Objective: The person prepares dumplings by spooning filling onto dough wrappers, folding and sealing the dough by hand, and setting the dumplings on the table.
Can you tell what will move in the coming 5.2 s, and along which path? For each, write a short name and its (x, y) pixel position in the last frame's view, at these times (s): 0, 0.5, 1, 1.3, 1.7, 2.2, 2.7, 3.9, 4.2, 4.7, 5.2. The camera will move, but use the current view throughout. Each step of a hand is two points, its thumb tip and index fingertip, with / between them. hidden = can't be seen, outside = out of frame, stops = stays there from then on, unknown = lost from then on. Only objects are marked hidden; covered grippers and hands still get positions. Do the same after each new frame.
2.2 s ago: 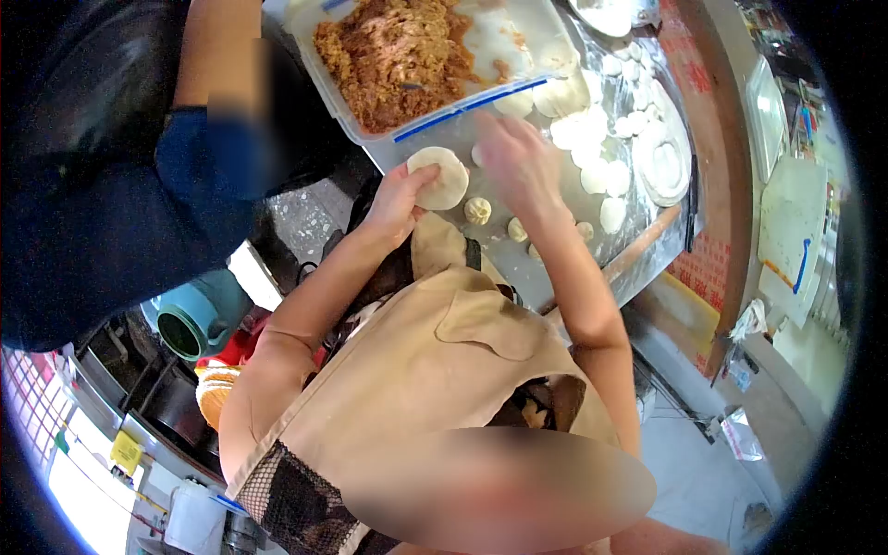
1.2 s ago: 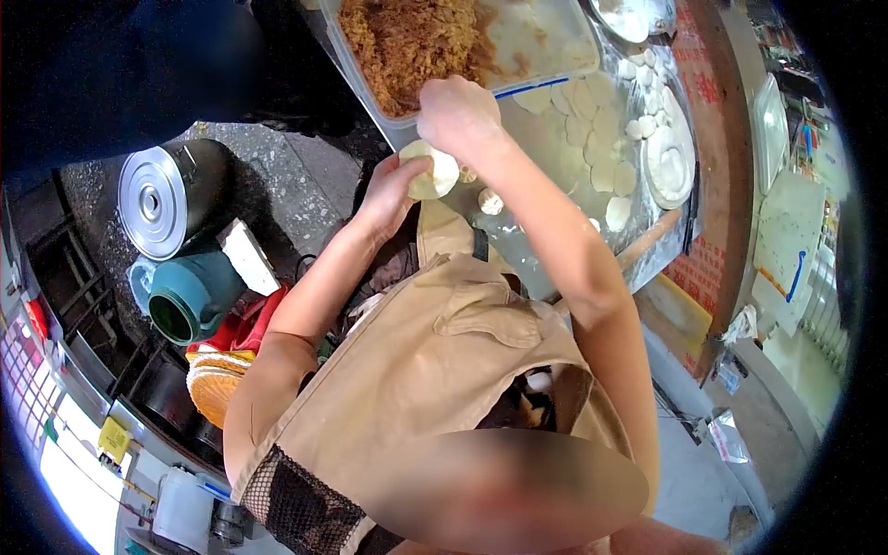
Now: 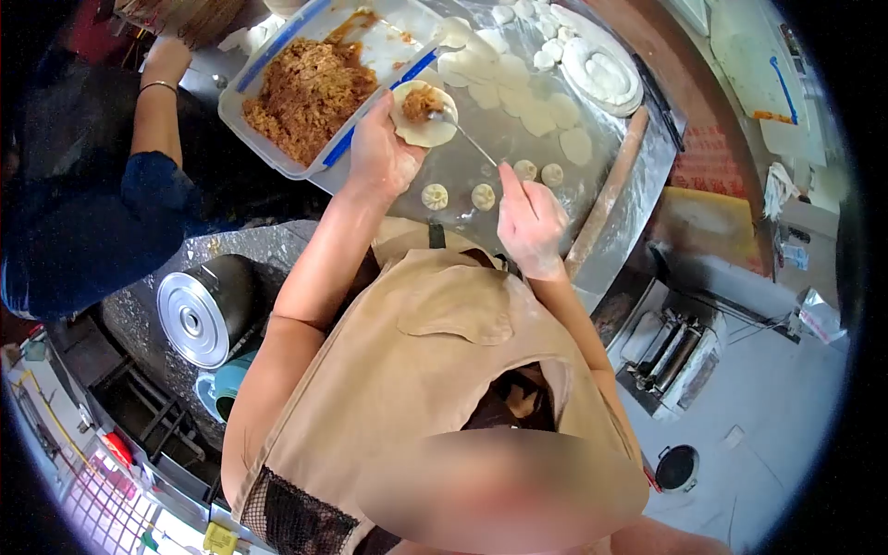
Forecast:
metal spoon: (469, 139) (491, 137) hidden hidden hidden hidden hidden hidden hidden hidden hidden
round dough wrapper / dumpling: (423, 114) (458, 120) (457, 125) (468, 140) (485, 153) (485, 163) (488, 166) (496, 149) stops
left hand: (388, 91)/(419, 81) (429, 92)/(458, 87) (431, 99)/(461, 97) (465, 127)/(481, 116) (491, 141)/(495, 133) (493, 154)/(497, 150) (496, 154)/(495, 150) (495, 144)/(505, 135) (496, 155)/(507, 145) (502, 142)/(512, 132) (499, 143)/(510, 137)
right hand: (512, 194)/(504, 169) (535, 191)/(525, 170) (515, 162)/(511, 149) (500, 133)/(489, 137) (512, 149)/(515, 141) (511, 159)/(515, 154) (514, 164)/(518, 163) (517, 162)/(522, 161) (520, 163)/(527, 164) (515, 161)/(522, 165) (517, 161)/(527, 169)

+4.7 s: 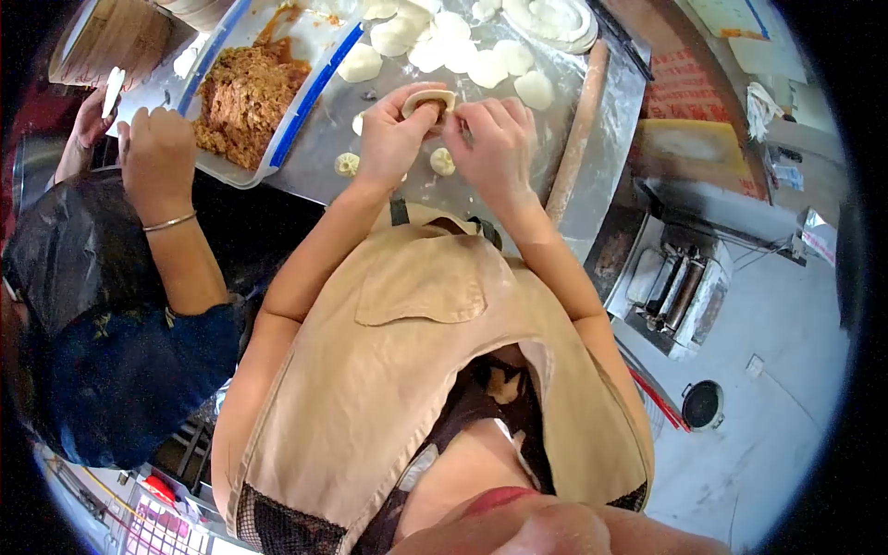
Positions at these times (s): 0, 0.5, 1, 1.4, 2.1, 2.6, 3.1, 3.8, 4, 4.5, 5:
left hand: (435, 100)/(446, 87) (433, 102)/(445, 93) (436, 102)/(448, 85) (427, 102)/(439, 93) (401, 70)/(436, 96) (420, 55)/(447, 90) (373, 59)/(443, 85) (419, 44)/(462, 105) (421, 48)/(462, 104) (380, 82)/(434, 108) (433, 55)/(434, 42)
right hand: (454, 116)/(462, 119) (455, 116)/(468, 122) (453, 111)/(465, 119) (448, 118)/(459, 123) (441, 111)/(449, 113) (453, 103)/(457, 106) (448, 110)/(454, 108) (457, 109)/(451, 104) (451, 111)/(452, 109) (432, 129)/(438, 124) (440, 114)/(444, 113)

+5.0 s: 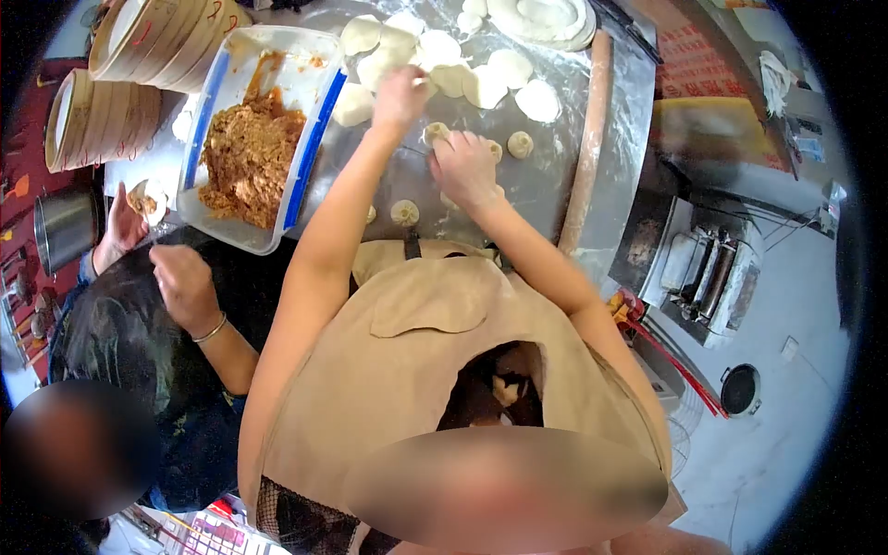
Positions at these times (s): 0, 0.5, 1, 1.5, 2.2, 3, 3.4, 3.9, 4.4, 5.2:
metal spoon: (365, 148) (365, 148) (365, 148) (323, 145) (249, 160) (265, 173) (263, 156) hidden hidden (283, 184)
round dough wrapper / dumpling: (484, 86) (484, 72) (340, 223) (306, 261) (297, 252) (285, 252) (266, 247) (292, 266) (292, 272) (270, 212)
left hand: (423, 86)/(421, 72) (489, 83)/(485, 76) (345, 225)/(337, 200) (302, 261)/(303, 229) (291, 248)/(299, 225) (279, 248)/(285, 225) (255, 244)/(256, 221) (288, 262)/(288, 241) (285, 267)/(285, 246) (240, 224)/(251, 183)
right hand: (438, 156)/(442, 154) (469, 177)/(469, 170) (400, 151)/(403, 144) (357, 144)/(353, 137) (272, 162)/(278, 160) (272, 164)/(277, 160) (284, 150)/(278, 155) (257, 216)/(262, 216) (262, 220)/(264, 217) (325, 188)/(308, 173)

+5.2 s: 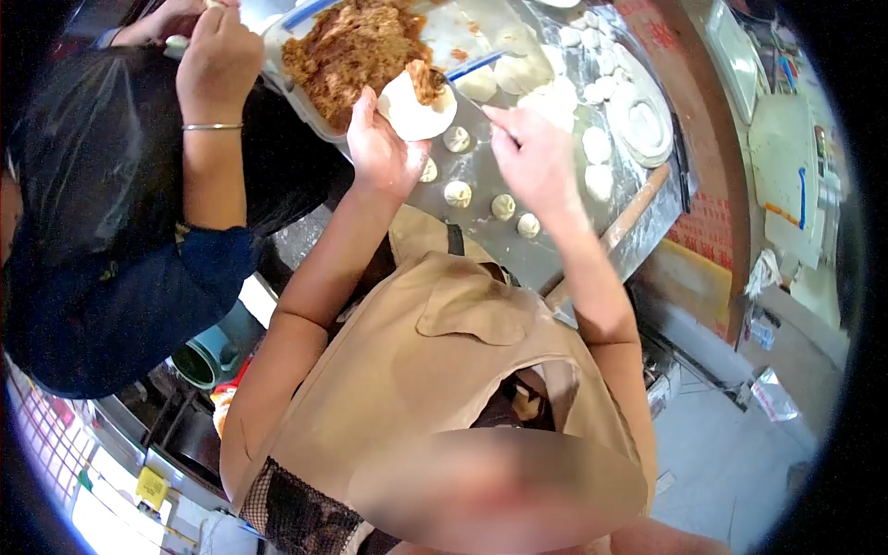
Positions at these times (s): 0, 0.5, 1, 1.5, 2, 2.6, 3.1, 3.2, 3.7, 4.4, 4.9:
metal spoon: (465, 96) (516, 125) (529, 132) hidden hidden hidden hidden hidden hidden (527, 146) (527, 146)
round dough wrapper / dumpling: (418, 105) (471, 99) (486, 103) (500, 130) (539, 158) (544, 172) (548, 192) (548, 194) (558, 195) (551, 199) (546, 191)
left hand: (366, 91)/(406, 69) (431, 66)/(476, 66) (452, 71)/(491, 70) (506, 116)/(513, 109) (549, 156)/(550, 151) (551, 166)/(552, 161) (553, 179)/(550, 170) (552, 182)/(549, 174) (554, 182)/(555, 169) (552, 194)/(551, 172) (541, 183)/(549, 177)
right hand: (499, 129)/(490, 107) (521, 166)/(522, 140) (515, 177)/(519, 152) (530, 137)/(521, 135) (567, 169)/(566, 163) (562, 184)/(567, 175) (573, 205)/(576, 196) (569, 208)/(573, 200) (572, 210)/(577, 207) (566, 215)/(570, 217) (562, 210)/(569, 208)

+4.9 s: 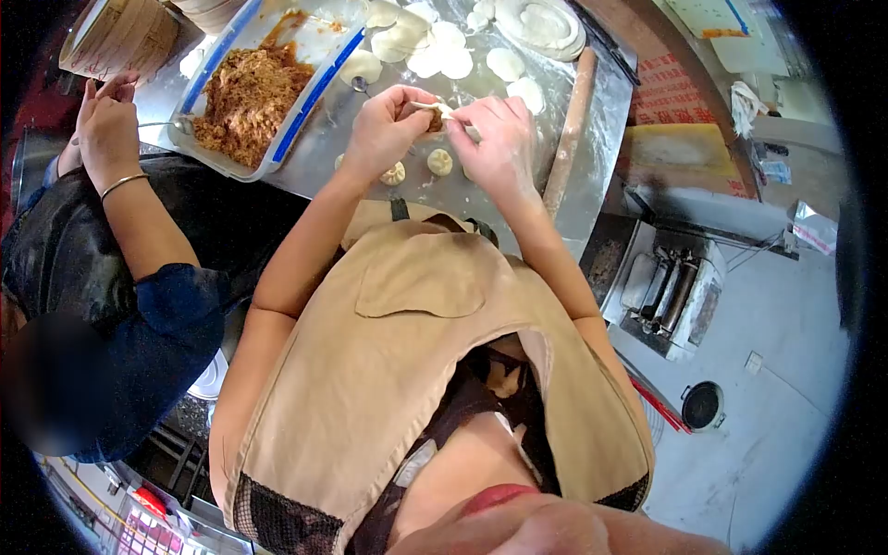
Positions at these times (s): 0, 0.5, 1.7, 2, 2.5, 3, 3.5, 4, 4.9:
round dough wrapper / dumpling: (431, 117) (434, 111) (440, 101) (446, 107) (428, 111) (423, 108) (419, 109) (406, 119) (410, 121)
left hand: (426, 113)/(433, 103) (425, 109)/(429, 97) (435, 94)/(447, 88) (439, 99)/(447, 94) (411, 78)/(446, 99) (392, 66)/(440, 93) (385, 67)/(432, 99) (367, 75)/(429, 102) (387, 63)/(430, 110)
right hand: (454, 124)/(458, 117) (454, 125)/(460, 125) (457, 114)/(463, 109) (456, 115)/(461, 110) (443, 118)/(446, 112) (441, 110)/(446, 111) (435, 107)/(440, 111) (426, 118)/(435, 125) (422, 132)/(428, 126)

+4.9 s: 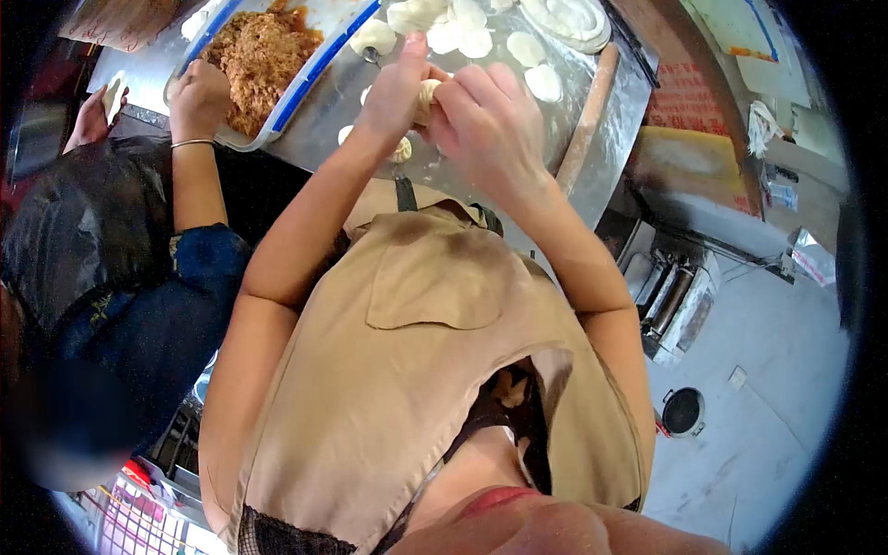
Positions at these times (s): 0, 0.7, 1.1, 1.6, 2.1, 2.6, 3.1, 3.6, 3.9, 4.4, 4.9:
metal spoon: (376, 61) (376, 61) (376, 61) (376, 61) (325, 72) (271, 90) (283, 92) (294, 94) (288, 99) (280, 106) (320, 84)
round dough wrapper / dumpling: (429, 100) (443, 92) (462, 82) hidden hidden hidden hidden hidden hidden hidden hidden
round dough wrapper: (526, 49) (526, 49) (526, 49) (531, 52) (503, 38) (285, 147) (290, 175) (278, 171) (281, 178) (277, 178) (261, 129)
left hand: (409, 35)/(450, 90) (401, 49)/(456, 81) (468, 43)/(471, 59) (536, 52)/(532, 33) (505, 41)/(499, 36) (289, 145)/(280, 130) (287, 172)/(288, 157) (272, 170)/(274, 150) (271, 175)/(274, 156) (271, 175)/(270, 157) (223, 144)/(245, 107)
right hand: (441, 114)/(450, 109) (450, 109)/(459, 105) (495, 85)/(500, 88) (473, 109)/(475, 104) (390, 91)/(398, 76) (287, 89)/(289, 87) (262, 127)/(271, 125) (289, 91)/(289, 90) (272, 102)/(278, 104) (280, 99)/(277, 99) (351, 92)/(339, 84)

